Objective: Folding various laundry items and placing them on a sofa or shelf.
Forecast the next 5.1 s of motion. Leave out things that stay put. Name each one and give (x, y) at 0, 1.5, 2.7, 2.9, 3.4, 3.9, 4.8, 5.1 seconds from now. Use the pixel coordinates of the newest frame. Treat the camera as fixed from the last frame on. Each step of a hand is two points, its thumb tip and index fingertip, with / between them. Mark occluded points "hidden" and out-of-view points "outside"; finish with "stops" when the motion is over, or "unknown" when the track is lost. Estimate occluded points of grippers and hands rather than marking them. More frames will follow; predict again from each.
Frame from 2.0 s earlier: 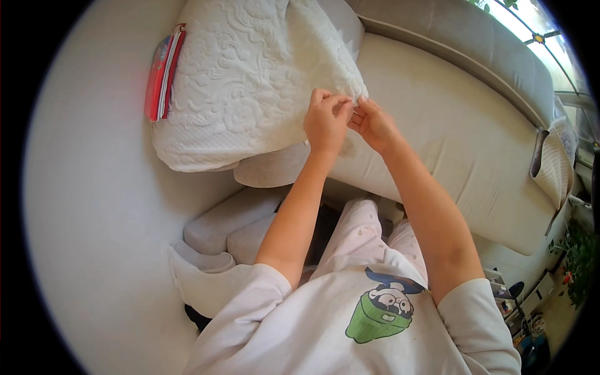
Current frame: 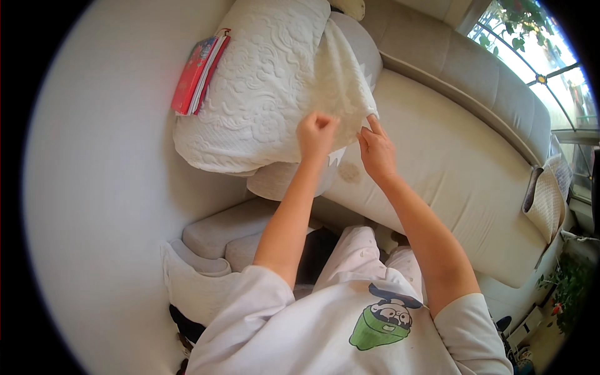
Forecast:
white quilted cover: (277, 94) (265, 85) (215, 127) (228, 132) (254, 137) (243, 109) (276, 121) (388, 219)
red book: (199, 75) (195, 71) (131, 206) (131, 209) (132, 204) (177, 253) (141, 175) (178, 117)
left hand: (338, 121)/(333, 126) (185, 88)/(195, 95) (148, 219)/(150, 210) (149, 223)/(151, 214) (148, 212)/(150, 202) (193, 272)/(195, 260) (159, 171)/(166, 157) (186, 122)/(190, 113)
right hand: (362, 137)/(365, 137) (381, 115)/(385, 121) (348, 150)/(312, 146) (387, 188)/(361, 181) (408, 210)/(393, 201) (276, 102)/(270, 81) (347, 61)/(341, 65) (464, 213)/(456, 216)

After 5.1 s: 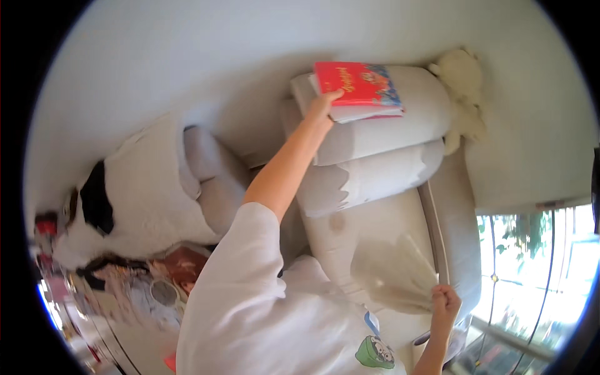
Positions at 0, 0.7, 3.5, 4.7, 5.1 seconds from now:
white quilted cover: (396, 274) (395, 339) outside outside outside
left hand: (343, 90)/(343, 87) (323, 65)/(309, 63) unknown
right hand: (439, 295)/(435, 293) outside/(399, 373) outside outside outside

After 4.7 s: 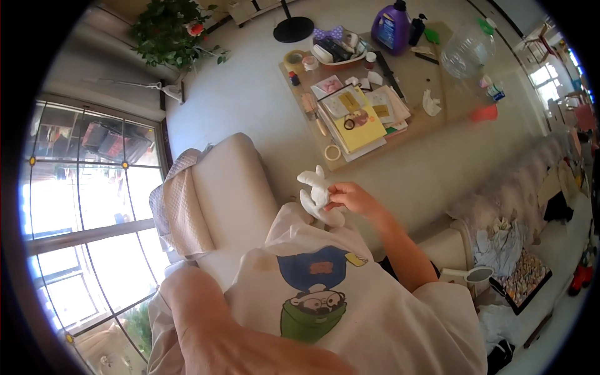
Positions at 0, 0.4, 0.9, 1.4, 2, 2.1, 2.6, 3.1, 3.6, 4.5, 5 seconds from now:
white quilted cover: (317, 195) (283, 163) (251, 116) (226, 48) outside outside outside hidden hidden hidden outside
purple and beige quilted mat: (180, 206) (180, 206) (180, 206) (180, 206) (180, 206) (180, 206) (180, 206) (180, 206) (189, 209) (162, 204) (171, 180)
right hand: (332, 199)/(325, 198) (283, 164)/(278, 164) (232, 92)/(229, 95) (218, 10)/(217, 12) outside unknown

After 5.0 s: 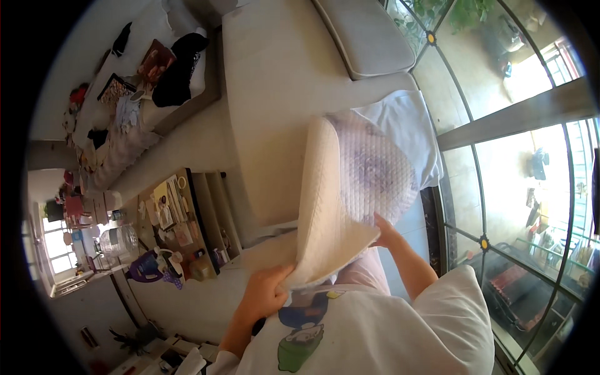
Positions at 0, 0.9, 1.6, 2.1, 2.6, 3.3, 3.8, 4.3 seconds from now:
purple and beige quilted mat: (347, 192) (265, 295) (228, 277) (205, 248) (109, 222) (167, 197) (162, 201) (166, 202)
left hand: (284, 290)/(291, 266) (222, 338)/(209, 324) (264, 304)/(253, 287) (199, 248)/(202, 244) (87, 248)/(88, 246) (164, 217)/(163, 217) (182, 204)/(181, 207) (253, 237)/(247, 214)
right hand: (359, 227)/(357, 226) (324, 253)/(324, 255) (256, 288)/(257, 275) (237, 241)/(230, 219) (240, 223)/(243, 207) (243, 243)/(252, 230) (297, 243)/(305, 237) (379, 193)/(397, 177)

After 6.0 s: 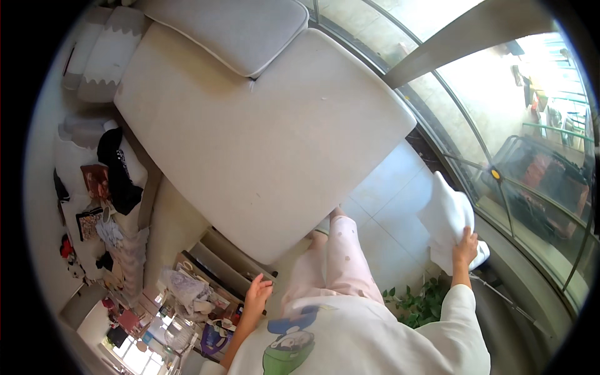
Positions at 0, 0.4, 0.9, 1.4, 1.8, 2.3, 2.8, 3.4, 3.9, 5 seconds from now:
plain white cloth: (450, 223) (420, 218) (336, 162) (302, 147) (344, 79) (455, 186) (369, 170) (357, 161) (364, 157) (372, 177)
left hand: (269, 290)/(262, 277) (272, 281)/(267, 267) (285, 286)/(279, 276) (320, 289)/(315, 283) (320, 282)/(315, 276) (313, 280)/(309, 273) (354, 188)/(328, 172) (340, 197)/(325, 192) (348, 196)/(332, 190) (366, 207)/(344, 193)
right hand: (463, 245)/(469, 231) (438, 216)/(434, 209) (311, 153)/(303, 140) (291, 131)/(283, 121) (361, 50)/(357, 39) (461, 158)/(460, 151) (346, 175)/(326, 171) (345, 72)/(347, 57) (372, 42)/(387, 41) (426, 171)/(419, 161)

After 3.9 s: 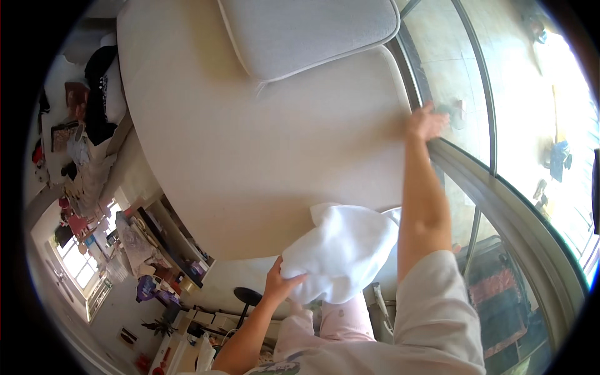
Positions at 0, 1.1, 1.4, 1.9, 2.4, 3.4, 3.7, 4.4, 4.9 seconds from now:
plain white cloth: (339, 251) (337, 280) (323, 300) (249, 362) (213, 367) (171, 338) (162, 324) (130, 299) (120, 281)
left hand: (305, 276)/(293, 256) (317, 298)/(302, 274) (313, 334)/(301, 318) outside outside (173, 340)/(168, 340) (177, 339)/(174, 339) (144, 326)/(142, 324) (175, 323)/(176, 323)
right hand: (429, 104)/(446, 114) (394, 254)/(394, 238) (347, 280)/(346, 259) (266, 359)/(262, 347) (242, 354)/(245, 347) (167, 333)/(170, 331) (157, 322)/(159, 319) (130, 302)/(128, 296) (122, 285)/(121, 280)

